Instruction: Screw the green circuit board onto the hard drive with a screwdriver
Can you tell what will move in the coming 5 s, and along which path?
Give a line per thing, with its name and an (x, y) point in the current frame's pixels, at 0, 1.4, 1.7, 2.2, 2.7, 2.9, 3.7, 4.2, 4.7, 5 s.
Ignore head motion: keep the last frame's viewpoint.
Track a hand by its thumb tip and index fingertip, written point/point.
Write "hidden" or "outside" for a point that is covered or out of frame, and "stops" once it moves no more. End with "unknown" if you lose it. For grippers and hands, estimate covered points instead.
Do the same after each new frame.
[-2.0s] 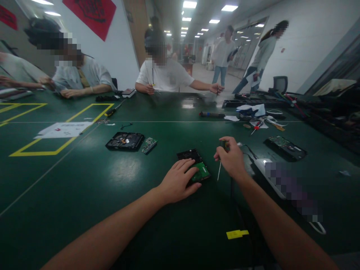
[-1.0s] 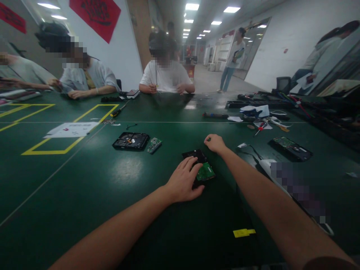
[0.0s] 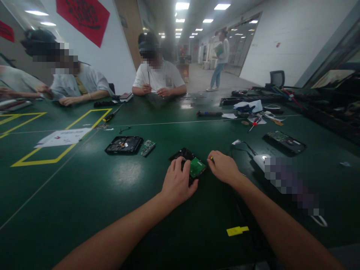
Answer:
yellow and black screwdriver: (211, 158) (209, 156) (211, 155) (205, 158) (204, 157) (205, 158) (206, 160) stops
left hand: (195, 179)/(192, 161) (190, 186)/(188, 149) (197, 188)/(194, 155) (198, 186)/(197, 162) stops
right hand: (209, 158)/(209, 159) (208, 157)/(207, 158) (209, 156)/(208, 157) (203, 158)/(203, 159) (203, 158)/(202, 160) (203, 158)/(202, 160) stops

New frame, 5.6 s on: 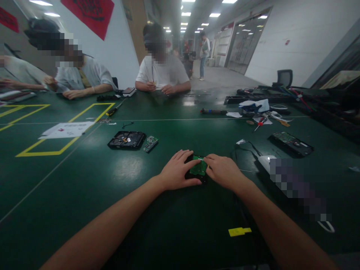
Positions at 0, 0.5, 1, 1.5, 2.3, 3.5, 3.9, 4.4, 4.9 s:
yellow and black screwdriver: (206, 160) (210, 161) (217, 148) (218, 144) (220, 143) (219, 144) (217, 143) (215, 143) (215, 140)
right hand: (208, 166)/(204, 161) (207, 161)/(205, 160) (219, 153)/(210, 141) (215, 149)/(218, 133) (213, 150)/(223, 132) (215, 151)/(222, 130) (213, 151)/(221, 130) (214, 148)/(216, 132) (216, 144)/(215, 130)

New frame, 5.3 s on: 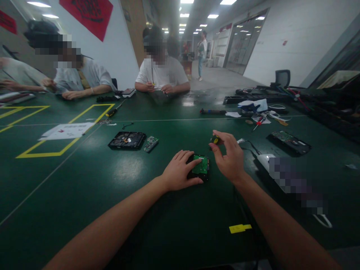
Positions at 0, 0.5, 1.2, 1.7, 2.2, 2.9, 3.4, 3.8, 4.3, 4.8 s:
yellow and black screwdriver: (214, 141) (213, 140) (211, 137) stops
right hand: (213, 144)/(213, 132) (217, 134)/(212, 130) (209, 131)/(210, 131) (208, 131)/(207, 132) (212, 133)/(205, 132) (211, 133)/(203, 131) (206, 132)/(209, 133) (211, 131)/(203, 130) (206, 132)/(211, 131) (208, 130)/(207, 133)

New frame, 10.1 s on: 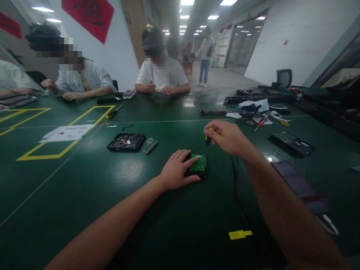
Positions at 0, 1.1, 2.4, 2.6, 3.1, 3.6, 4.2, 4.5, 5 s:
right hand: (204, 131)/(205, 133) (210, 129)/(208, 130) (205, 140)/(207, 139) (207, 141)/(205, 138) (208, 141)/(204, 138) (206, 140)/(206, 134) (207, 140)/(204, 133) (206, 141)/(204, 135) (202, 136)/(207, 132)

